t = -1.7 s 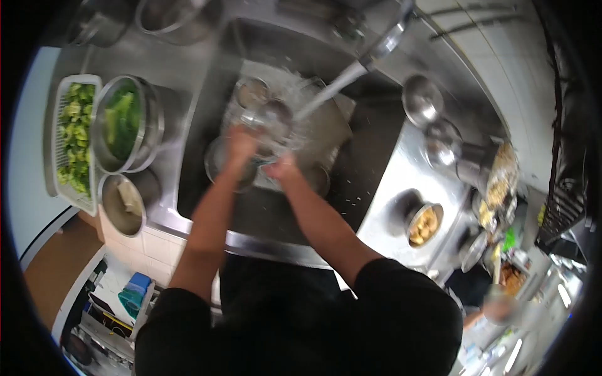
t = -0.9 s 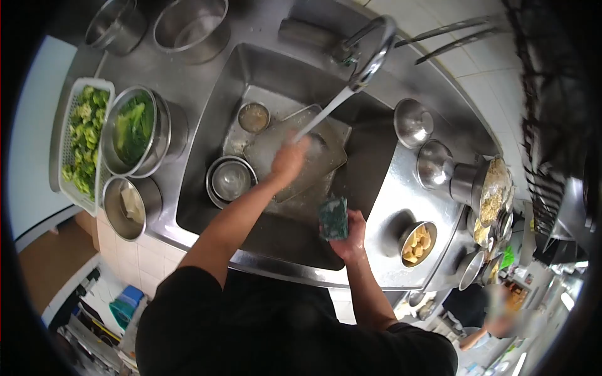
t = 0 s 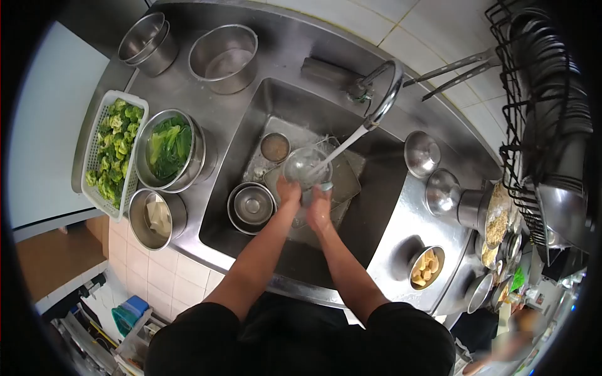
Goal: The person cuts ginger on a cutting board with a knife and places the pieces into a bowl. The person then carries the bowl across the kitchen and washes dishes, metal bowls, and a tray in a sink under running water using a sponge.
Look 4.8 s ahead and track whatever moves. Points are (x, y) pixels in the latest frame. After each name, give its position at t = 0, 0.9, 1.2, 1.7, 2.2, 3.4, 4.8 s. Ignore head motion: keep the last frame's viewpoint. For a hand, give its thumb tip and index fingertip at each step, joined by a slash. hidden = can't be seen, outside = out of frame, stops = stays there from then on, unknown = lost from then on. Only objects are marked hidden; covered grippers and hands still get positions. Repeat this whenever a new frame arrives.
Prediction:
green scouring sponge: (323, 188) (314, 252) (314, 256) hidden hidden (320, 179) (262, 116)
small steel bowl: (308, 167) (252, 206) stops
steel cup: (275, 148) (280, 148) (312, 155) (313, 176) (310, 164) (316, 161) (145, 38)
left hand: (299, 177)/(295, 165) (277, 147)/(274, 149) (308, 165)/(320, 159) (304, 150)/(310, 155) (308, 144)/(311, 140) (292, 150)/(313, 166) (160, 42)/(155, 44)
right hand: (318, 181)/(320, 176) (321, 239)/(309, 234) (324, 244)/(311, 237) (305, 179)/(310, 166) (309, 187)/(307, 176) (321, 161)/(315, 157) (274, 103)/(254, 97)

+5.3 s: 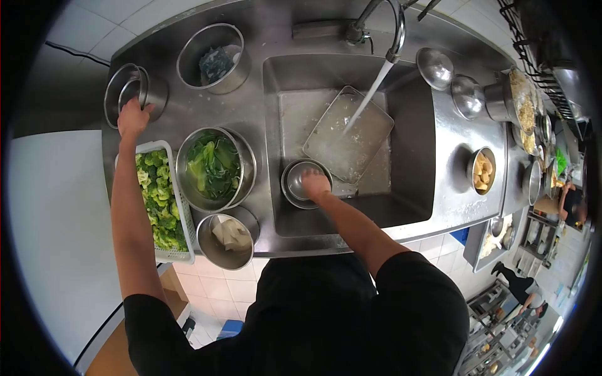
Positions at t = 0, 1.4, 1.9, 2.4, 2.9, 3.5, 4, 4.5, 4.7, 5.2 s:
small steel bowl: (306, 180) (427, 132) (348, 134) (449, 74) hidden hidden hidden hidden hidden hidden
round steel pot: (306, 184) (306, 184) (306, 184) (306, 184) (306, 184) (306, 184) (306, 184) (306, 184) (306, 184) (328, 162)
shiny steel bowl: (435, 69) (435, 69) (435, 69) (432, 67) (571, 133) hidden hidden hidden hidden hidden
shiny steel bowl: (468, 97) (468, 97) (468, 97) (468, 97) (468, 97) (468, 97) (444, 133) hidden hidden hidden
left hand: (150, 107)/(138, 101) (344, 117)/(358, 106) (325, 133)/(313, 126) (412, 66)/(411, 70) (571, 148)/(574, 140) (440, 91)/(432, 87) (421, 125)/(428, 119) (550, 90)/(521, 98) (321, 143)/(317, 142) (310, 158)/(306, 155)
right hand: (308, 180)/(308, 172) (421, 139)/(404, 124) (354, 138)/(356, 127) (430, 92)/(437, 69) unknown

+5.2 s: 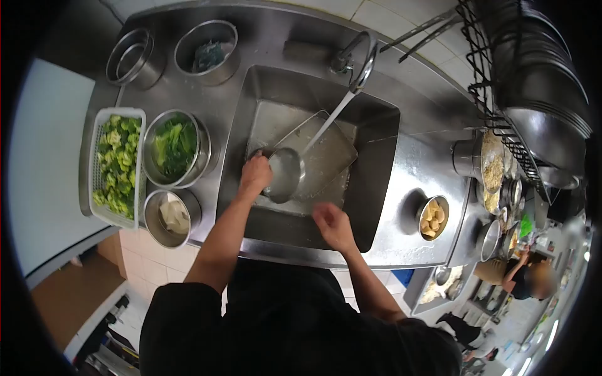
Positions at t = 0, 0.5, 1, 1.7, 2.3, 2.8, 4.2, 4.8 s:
green scouring sponge: (208, 55) (208, 55) (208, 55) (208, 55) (208, 55) hidden hidden (324, 151)
round steel pot: (281, 175) (308, 124) (294, 150) (305, 168) (131, 65) (145, 66) stops
deep steel pot: (135, 59) (135, 59) (135, 59) (138, 59) (94, 29) (138, 58) stops
tiny round metal dish: hidden hidden (227, 57) (227, 57) (227, 57) hidden hidden (313, 148)
left hand: (266, 167)/(264, 163) (290, 125)/(292, 128) (307, 138)/(293, 136) (135, 81)/(134, 71) (79, 63)/(77, 45) (123, 61)/(120, 46) (317, 168)/(319, 170) (314, 153)/(316, 149)
right hand: (317, 212)/(318, 205) (310, 142)/(318, 147) (278, 159)/(289, 152) (342, 178)/(327, 167) (141, 70)/(135, 70) (201, 47)/(203, 42) (330, 166)/(340, 149) (325, 134)/(320, 136)

